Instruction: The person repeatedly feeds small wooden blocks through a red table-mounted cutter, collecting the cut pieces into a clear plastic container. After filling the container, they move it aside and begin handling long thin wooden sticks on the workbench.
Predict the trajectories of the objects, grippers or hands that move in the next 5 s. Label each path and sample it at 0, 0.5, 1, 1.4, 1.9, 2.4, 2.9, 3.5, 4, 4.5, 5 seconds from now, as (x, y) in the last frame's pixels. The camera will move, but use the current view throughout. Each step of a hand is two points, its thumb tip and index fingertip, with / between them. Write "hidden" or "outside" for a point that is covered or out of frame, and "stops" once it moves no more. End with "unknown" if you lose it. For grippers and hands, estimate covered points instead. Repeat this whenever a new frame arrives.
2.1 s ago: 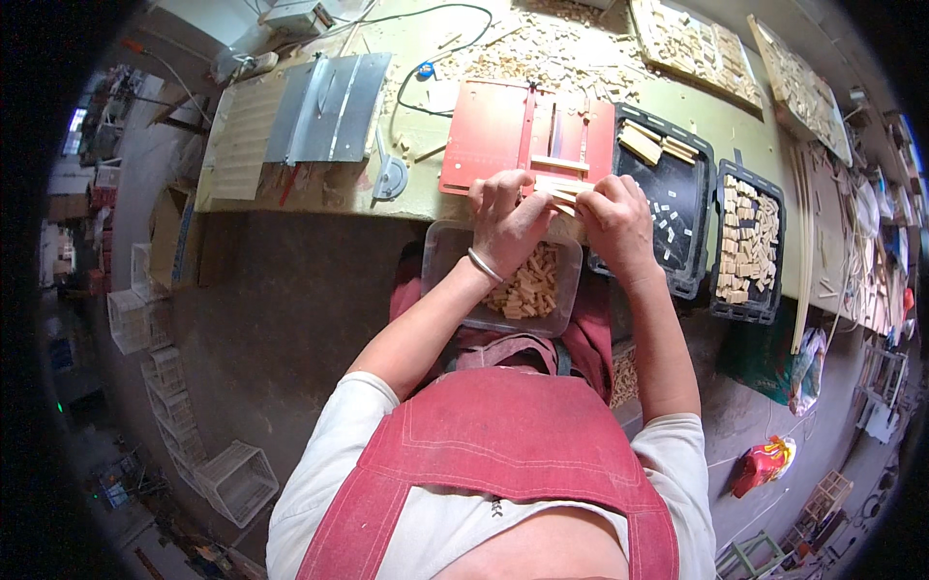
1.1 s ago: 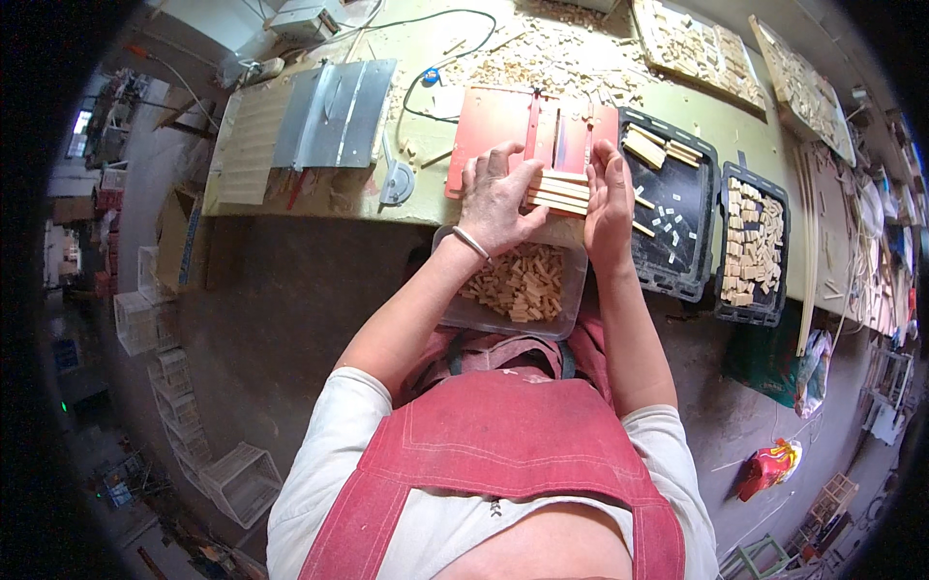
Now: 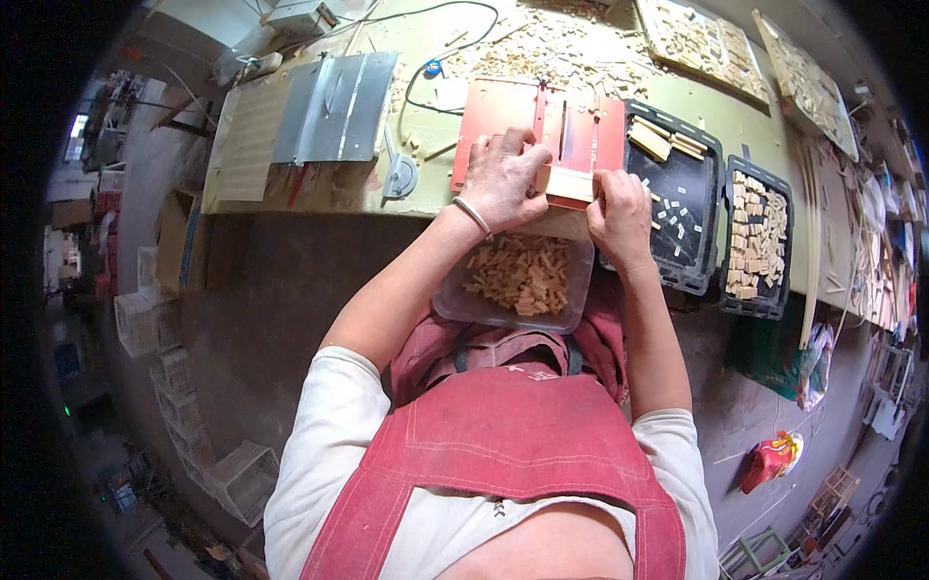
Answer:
bundle of short wooden sticks: (568, 184) (566, 183) (566, 157) (567, 144) (574, 170) (558, 179) (561, 148) (575, 151) (749, 229) (736, 186) hidden
left hand: (539, 194)/(542, 164) (538, 197)/(540, 163) (541, 168)/(541, 137) (544, 157)/(543, 126) (539, 213)/(539, 179) (544, 194)/(539, 162) (540, 159)/(542, 130) (529, 192)/(529, 164) (522, 294)/(537, 269) (529, 304)/(539, 286) (515, 305)/(520, 284)
right hand: (598, 197)/(596, 181) (590, 199)/(589, 179) (593, 170)/(591, 148) (588, 160)/(590, 142) (593, 184)/(594, 163) (573, 195)/(577, 183) (577, 161)/(582, 154) (576, 162)/(592, 146) (740, 224)/(753, 230) (731, 188)/(742, 184) (648, 162)/(654, 146)

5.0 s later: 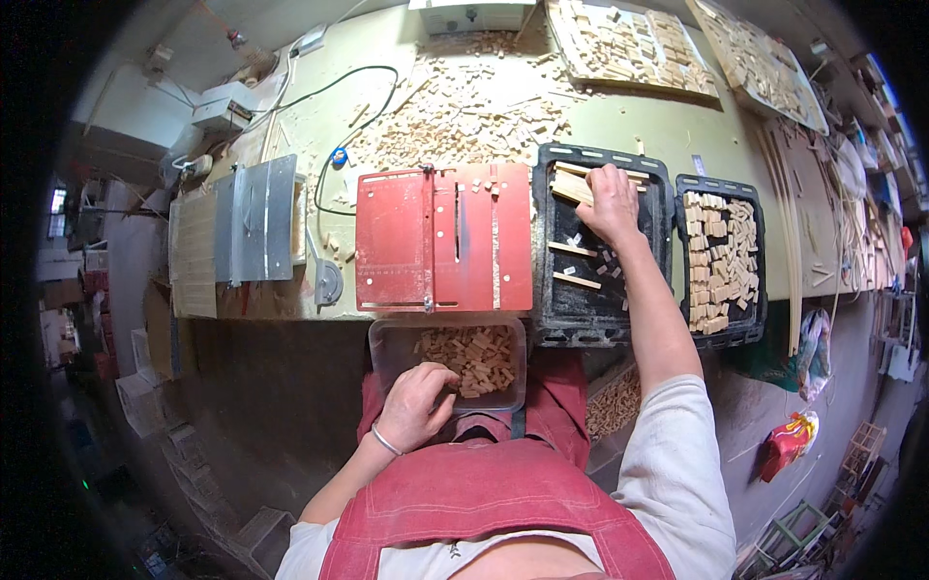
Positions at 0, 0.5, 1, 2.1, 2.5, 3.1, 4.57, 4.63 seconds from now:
bundle of short wooden sticks: (575, 188) (542, 260) (461, 284) (475, 276) (471, 276) (472, 277) (468, 231) (468, 231)
left hand: (451, 398)/(452, 379) (438, 382)/(440, 365) (429, 300)/(423, 276) (453, 282)/(448, 252) (457, 287)/(447, 250) (453, 280)/(447, 252) (451, 243)/(447, 215) (452, 242)/(448, 212)
right hand: (586, 204)/(590, 184) (564, 275)/(566, 245) (489, 276)/(491, 232) (525, 276)/(516, 252) (513, 276)/(506, 239) (518, 275)/(510, 246) (495, 237)/(504, 223) (495, 236)/(504, 221)

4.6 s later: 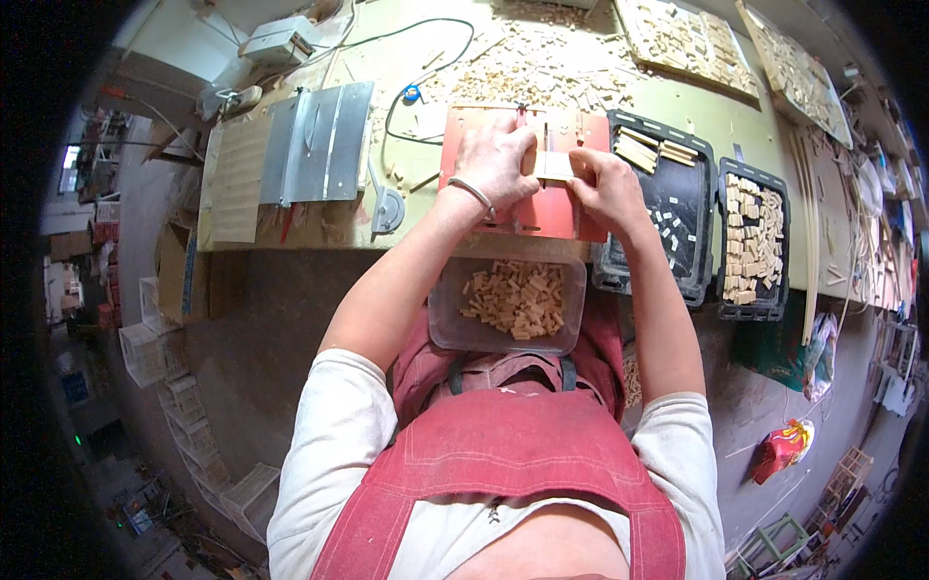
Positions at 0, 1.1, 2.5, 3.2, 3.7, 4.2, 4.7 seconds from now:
bundle of short wooden sticks: (552, 167) (544, 204) (710, 270) (748, 292) hidden hidden hidden
left hand: (528, 179)/(528, 151) (530, 217)/(525, 188) (509, 300)/(522, 262) (524, 327)/(536, 292) (518, 330)/(527, 296) (515, 328)/(520, 296) (516, 330)/(520, 300)
right hand: (570, 178)/(578, 167) (561, 219)/(562, 202) (702, 274)/(714, 273) (747, 299)/(755, 299) (692, 185)/(694, 167) (680, 167)/(675, 152) (677, 161)/(675, 153)

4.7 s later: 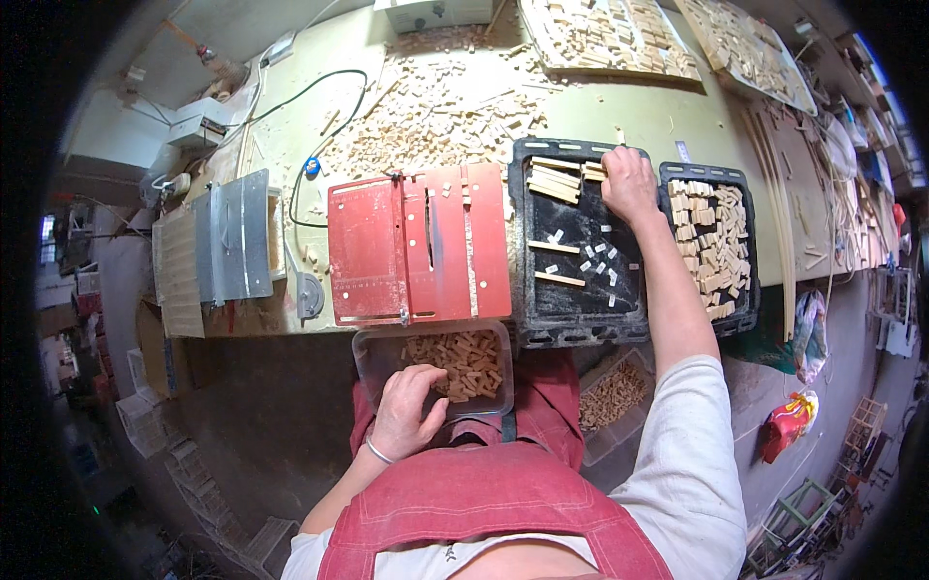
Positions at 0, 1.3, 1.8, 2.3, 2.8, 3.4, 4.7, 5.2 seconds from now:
bundle of short wooden sticks: (598, 173) (561, 235) (557, 236) (557, 239) (552, 289) (476, 309) (454, 283) (450, 284)
left hand: (444, 403)/(442, 374) (444, 409)/(444, 381) (445, 408)/(444, 382) (444, 406)/(441, 381) (442, 405)/(440, 381) (431, 396)/(426, 372) (436, 295)/(428, 259) (434, 294)/(425, 258)
right hand: (610, 176)/(607, 167) (577, 243)/(573, 229) (549, 263)/(555, 256) (569, 254)/(573, 223) (556, 302)/(569, 272) (513, 317)/(505, 281) (507, 276)/(504, 266) (483, 292)/(485, 256)

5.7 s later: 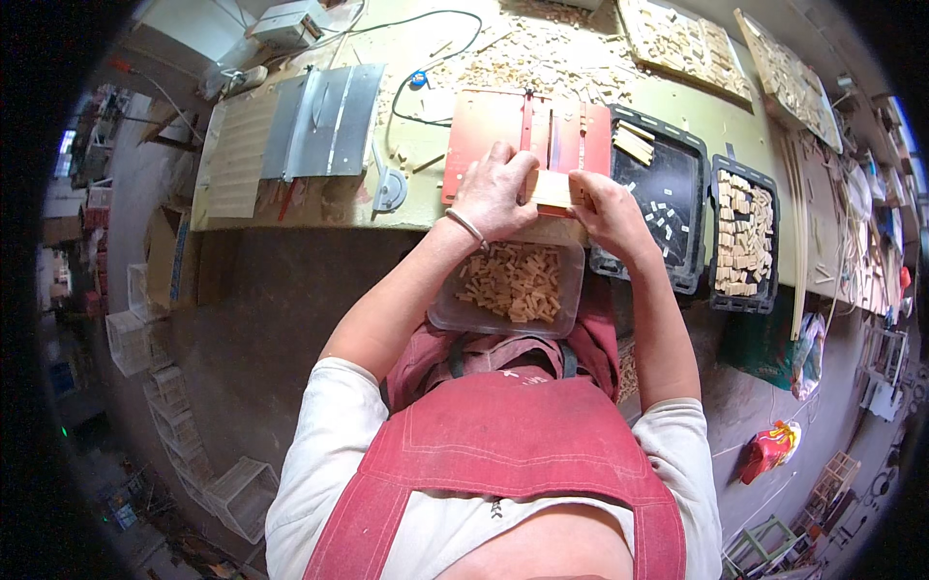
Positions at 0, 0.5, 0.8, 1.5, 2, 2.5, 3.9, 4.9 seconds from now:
bundle of short wooden sticks: (552, 188) (557, 190) (558, 190) (552, 175) (554, 151) (564, 162) (550, 151) (702, 242)
left hand: (528, 203)/(531, 169) (525, 201)/(526, 172) (527, 201)/(526, 173) (530, 194)/(529, 156) (534, 169)/(532, 132) (531, 196)/(531, 155) (535, 169)/(534, 128) (492, 289)/(511, 239)
right hand: (572, 204)/(580, 192) (571, 207)/(588, 186) (570, 207)/(589, 195) (570, 194)/(576, 175) (571, 169)/(575, 148) (577, 180)/(578, 158) (558, 162)/(567, 150) (694, 247)/(708, 245)

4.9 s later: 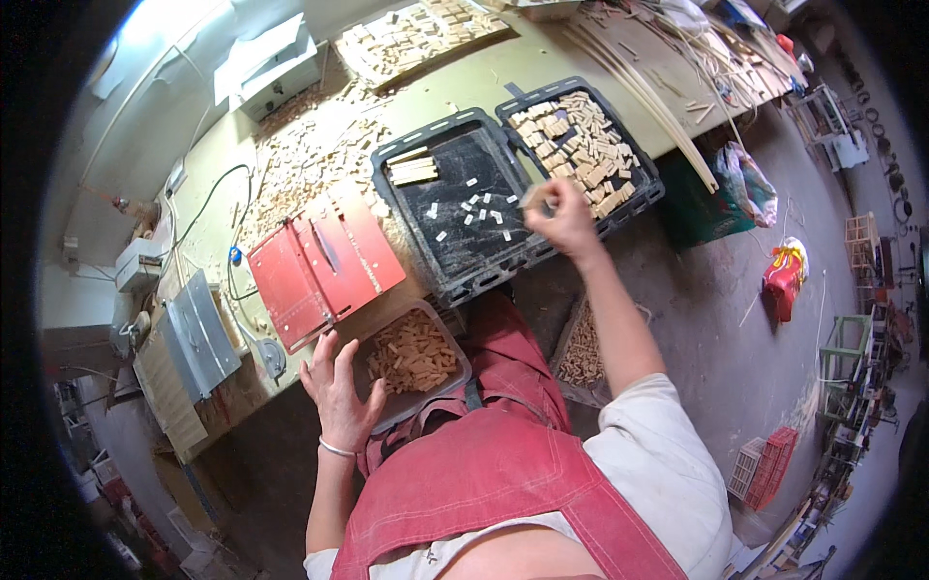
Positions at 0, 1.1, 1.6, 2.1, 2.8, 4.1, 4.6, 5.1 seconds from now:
bundle of short wooden sticks: (412, 167) (414, 167) (415, 174) (426, 176) (376, 270) (357, 280) stops
left hand: (376, 385)/(354, 342) (404, 395)/(383, 361) (401, 392)/(381, 361) (400, 392)/(380, 362) (390, 392)/(370, 365) (357, 302)/(337, 272) stops
right hand: (529, 211)/(543, 195) (439, 181)/(427, 151) (437, 189)/(428, 163) (447, 192)/(443, 165) (414, 274)/(395, 240) (405, 254)/(388, 234) (393, 260)/(377, 236) (387, 275)/(376, 253)

